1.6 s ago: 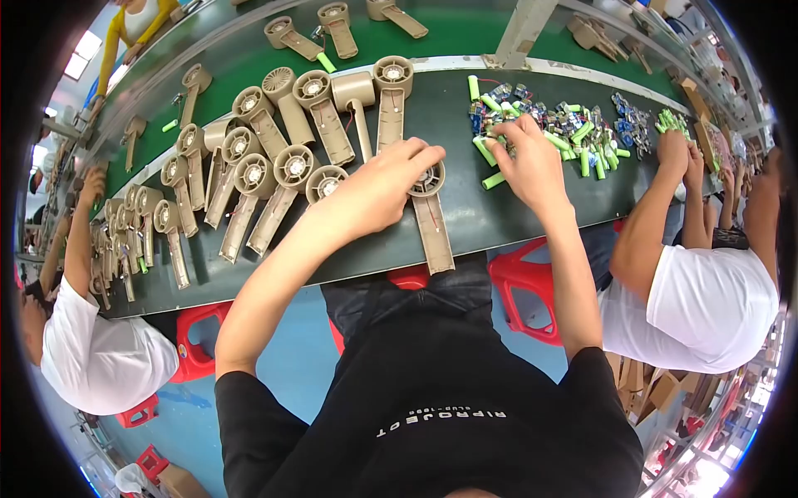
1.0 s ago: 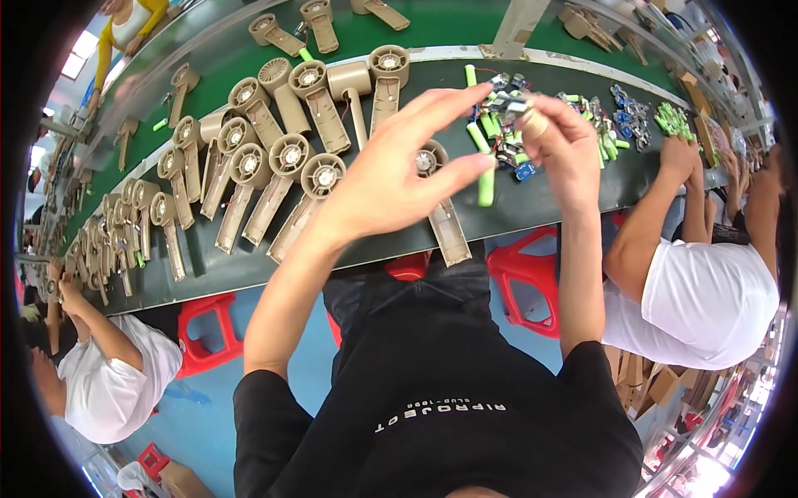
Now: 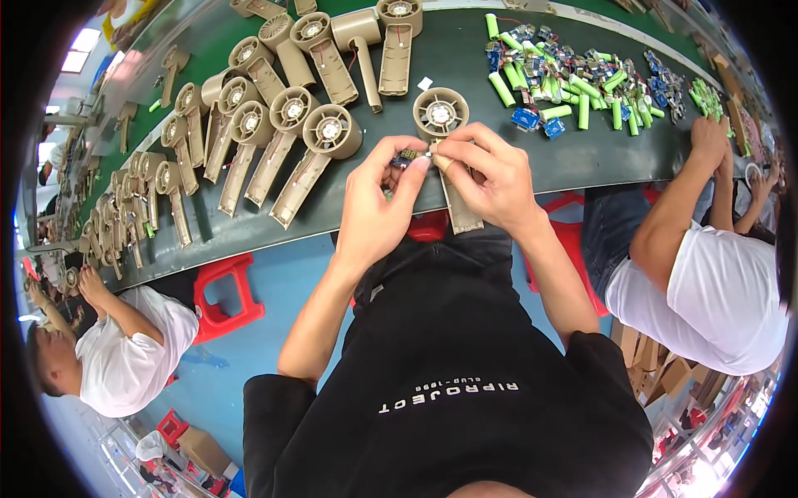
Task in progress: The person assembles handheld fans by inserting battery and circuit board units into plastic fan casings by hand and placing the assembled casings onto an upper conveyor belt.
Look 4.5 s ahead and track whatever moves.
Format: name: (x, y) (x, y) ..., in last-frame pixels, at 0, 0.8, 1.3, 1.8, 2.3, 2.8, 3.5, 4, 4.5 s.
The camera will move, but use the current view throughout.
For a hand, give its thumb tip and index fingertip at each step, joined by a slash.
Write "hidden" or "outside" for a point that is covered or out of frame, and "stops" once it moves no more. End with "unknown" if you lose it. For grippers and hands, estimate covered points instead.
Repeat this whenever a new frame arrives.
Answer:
tan plastic fan casing: (450, 149) (438, 148) (435, 148) (433, 138) outside outside stops
tan plastic fan casing: outside outside outside outside outside (214, 41) (430, 134) (452, 139) (453, 141)
green battery with circuit board: (405, 162) (417, 183) (417, 180) (412, 174) outside outside stops
green battery with circuit board: hidden hidden hidden hidden hidden hidden (518, 77) (543, 123) (559, 99)
left hand: (421, 163)/(424, 155) (417, 172)/(415, 146) (420, 170)/(419, 143) (413, 162)/(415, 145) outside (207, 30)/(193, 38) (452, 140)/(432, 87) (469, 123)/(470, 94) (458, 105)/(454, 82)
right hand: (445, 160)/(441, 151) (439, 155)/(437, 148) (444, 153)/(441, 145) (450, 167)/(473, 130) outside outside (518, 78)/(524, 63) (532, 127)/(533, 106) (588, 88)/(583, 75)

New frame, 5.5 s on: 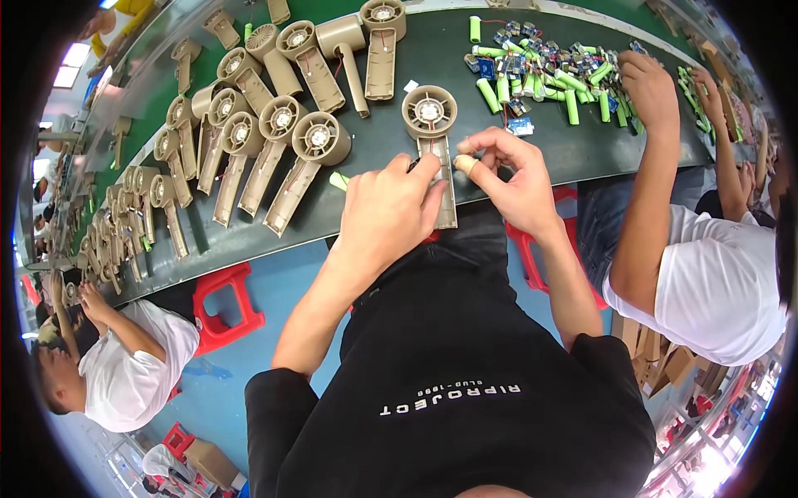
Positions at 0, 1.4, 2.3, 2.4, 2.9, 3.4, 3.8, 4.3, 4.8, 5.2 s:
tan plastic fan casing: (433, 147) (437, 148) (430, 141) (429, 140) outside (235, 8) stops
tan plastic fan casing: (222, 27) (222, 27) (222, 27) (222, 27) (222, 27) (176, 71) (180, 41) (428, 120) stops
green battery with circuit board: (374, 174) (417, 159) (418, 152) (417, 154) outside (213, 31) stops
green battery with circuit board: hidden hidden hidden hidden hidden hidden hidden (511, 71) (500, 102) (444, 113)
left hand: (436, 187)/(426, 172) (414, 173)/(418, 139) (415, 169)/(419, 137) (417, 171)/(415, 140) outside (183, 80)/(177, 93) (167, 76)/(176, 90) (426, 164)/(412, 172) (474, 114)/(469, 67) (415, 147)/(414, 132)
right hand: (463, 165)/(463, 151) (432, 160)/(433, 153) (436, 148)/(436, 138) (442, 162)/(453, 134) outside (284, 4)/outside outside (508, 75)/(515, 59) (527, 108)/(522, 28) (465, 134)/(458, 118)

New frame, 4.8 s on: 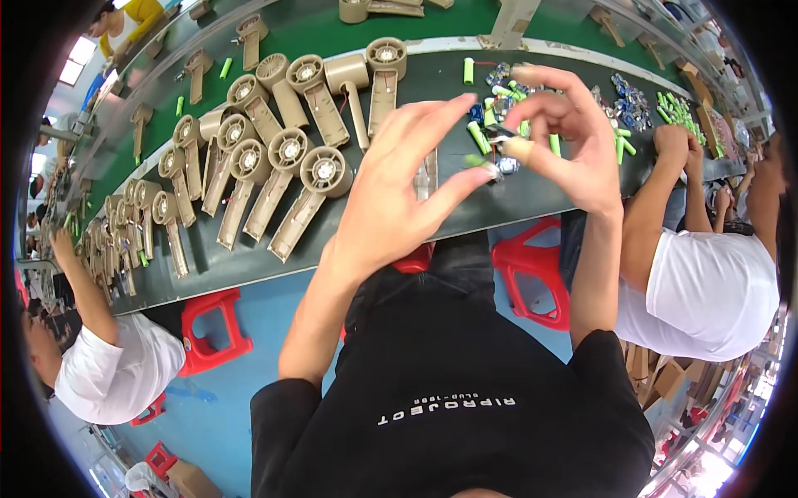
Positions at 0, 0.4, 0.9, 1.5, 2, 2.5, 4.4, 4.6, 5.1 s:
tan plastic fan casing: (426, 168) (426, 168) (429, 159) (427, 158) (423, 160) (421, 153) outside stops
tan plastic fan casing: hidden hidden hidden hidden hidden (311, 16) (262, 38) (224, 53) (204, 258)
tan plastic fan casing: hidden hidden hidden hidden hidden hidden (283, 10) outside (387, 208)
green battery with circuit board: (490, 144) (443, 152) (393, 163) (408, 182) (408, 186) (408, 180) hidden (296, 25) (296, 25)
left hand: (468, 156)/(464, 114) (413, 183)/(412, 169) (399, 169)/(398, 152) (407, 186)/(412, 150) (405, 186)/(410, 155) (408, 182)/(411, 155) (262, 51)/(241, 40) (194, 70)/(184, 44) (190, 261)/(207, 221)
right hand: (513, 150)/(511, 77) (457, 171)/(451, 156) (422, 169)/(419, 159) (424, 170)/(424, 166) (423, 170)/(426, 164) (425, 166)/(428, 155) (300, 24)/(315, 4) (330, 11)/outside (410, 247)/(408, 209)

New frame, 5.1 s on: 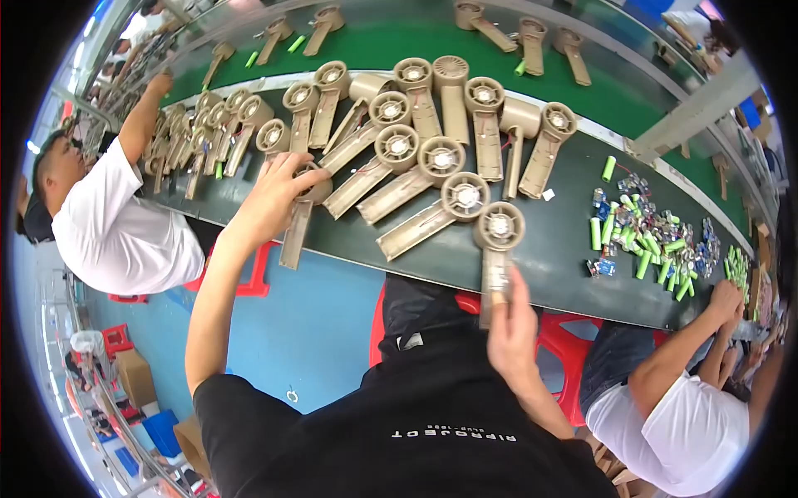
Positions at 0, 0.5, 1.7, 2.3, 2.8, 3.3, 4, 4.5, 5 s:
tan plastic fan casing: (497, 255) (481, 248) (537, 259) (549, 268) (549, 268) (548, 270) (547, 273) stops
tan plastic fan casing: (484, 25) (479, 29) (435, 201) stops
green battery with circuit board: hidden hidden (644, 210) (596, 243) (546, 253) (499, 260) (518, 264) (509, 281) (505, 284)
left hand: (282, 202)/(321, 175) (473, 15)/(448, 0) (543, 256)/(564, 209) (597, 250)/(617, 230) (521, 284)/(524, 275) (526, 262)/(520, 259) (522, 275)/(535, 251) (523, 278)/(542, 254) (516, 278)/(530, 255)
right hand: (499, 298)/(512, 265) (498, 282)/(520, 252) (660, 208)/(657, 196) (624, 239)/(615, 220) (541, 283)/(542, 272) (535, 269)/(540, 256) (540, 267)/(533, 263) (542, 269)/(534, 267) (536, 266)/(542, 262)

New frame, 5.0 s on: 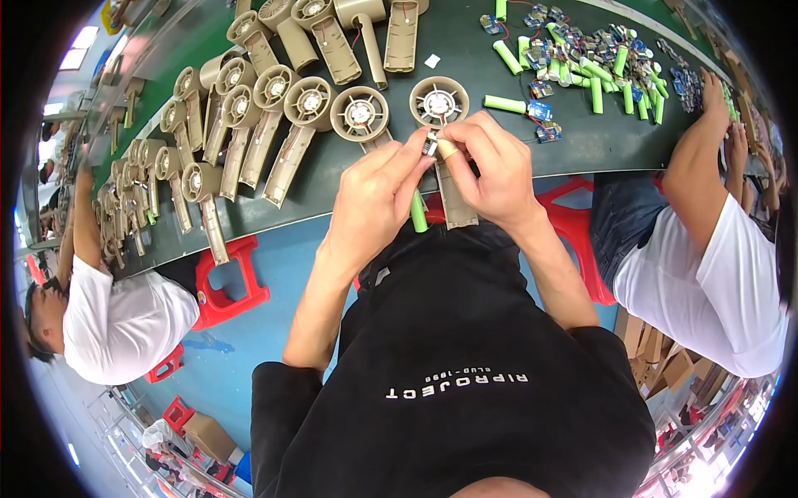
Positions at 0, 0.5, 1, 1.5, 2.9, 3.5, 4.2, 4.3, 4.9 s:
tan plastic fan casing: (448, 142) (431, 142) (431, 138) outside outside stops
tan plastic fan casing: hidden hidden hidden hidden (418, 66) (448, 101) stops
green battery with circuit board: (424, 178) (420, 168) (418, 164) outside outside stops
green battery with circuit board: (516, 106) (516, 106) (516, 106) (516, 106) (516, 106) (535, 116) (407, 153) (401, 157) (408, 131)
left hand: (426, 166)/(427, 132) (415, 161)/(424, 127) (417, 152)/(421, 118) outside (431, 113)/(369, 27) (454, 117)/(429, 77) (406, 143)/(402, 106) (412, 137)/(409, 103) (430, 123)/(430, 122)
right hand: (447, 142)/(448, 133) (440, 137)/(440, 130) (459, 166)/(474, 131) outside (446, 155)/(453, 156) (564, 137)/(577, 119) (492, 125)/(491, 111) (487, 122)/(485, 109) (450, 127)/(445, 111)

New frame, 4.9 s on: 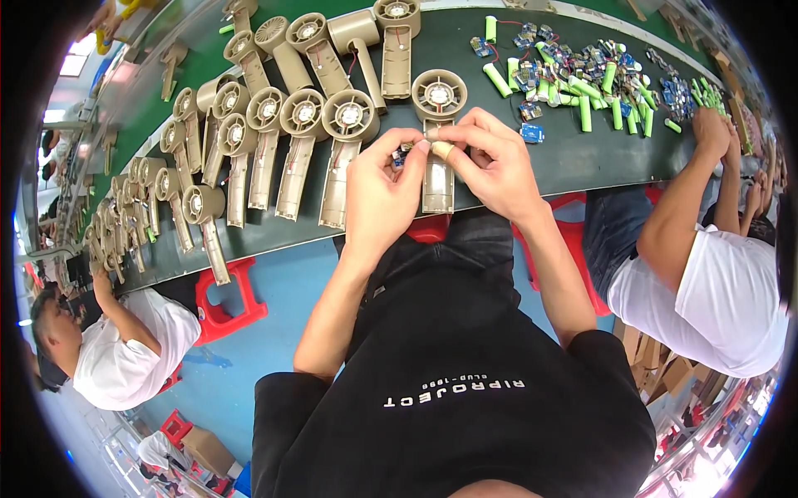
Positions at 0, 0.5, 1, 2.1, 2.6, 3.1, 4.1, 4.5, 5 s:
tan plastic fan casing: (439, 134) (437, 134) (437, 135) (432, 133) (433, 142) (433, 128) outside stops
tan plastic fan casing: hidden hidden hidden hidden hidden (256, 1) (249, 3) (372, 57) (450, 120)
green battery with circuit board: (401, 156) (400, 149) (416, 149) (418, 146) (424, 152) (429, 150) outside stops
green battery with circuit board: hidden hidden hidden hidden hidden hidden (531, 126) (532, 112) (559, 126)
left hand: (423, 148)/(423, 147) (409, 154)/(403, 132) (416, 162)/(412, 133) (416, 165)/(415, 133) (417, 170)/(420, 139) (414, 163)/(417, 135) (248, 13)/(242, 21) (341, 106)/(336, 107) (442, 148)/(425, 130)
right hand: (442, 151)/(437, 136) (437, 150)/(433, 139) (436, 147)/(435, 138) (433, 143)/(433, 135) (439, 150)/(435, 143) (445, 162)/(460, 129) outside (531, 87)/(540, 87) (574, 110)/(588, 85)

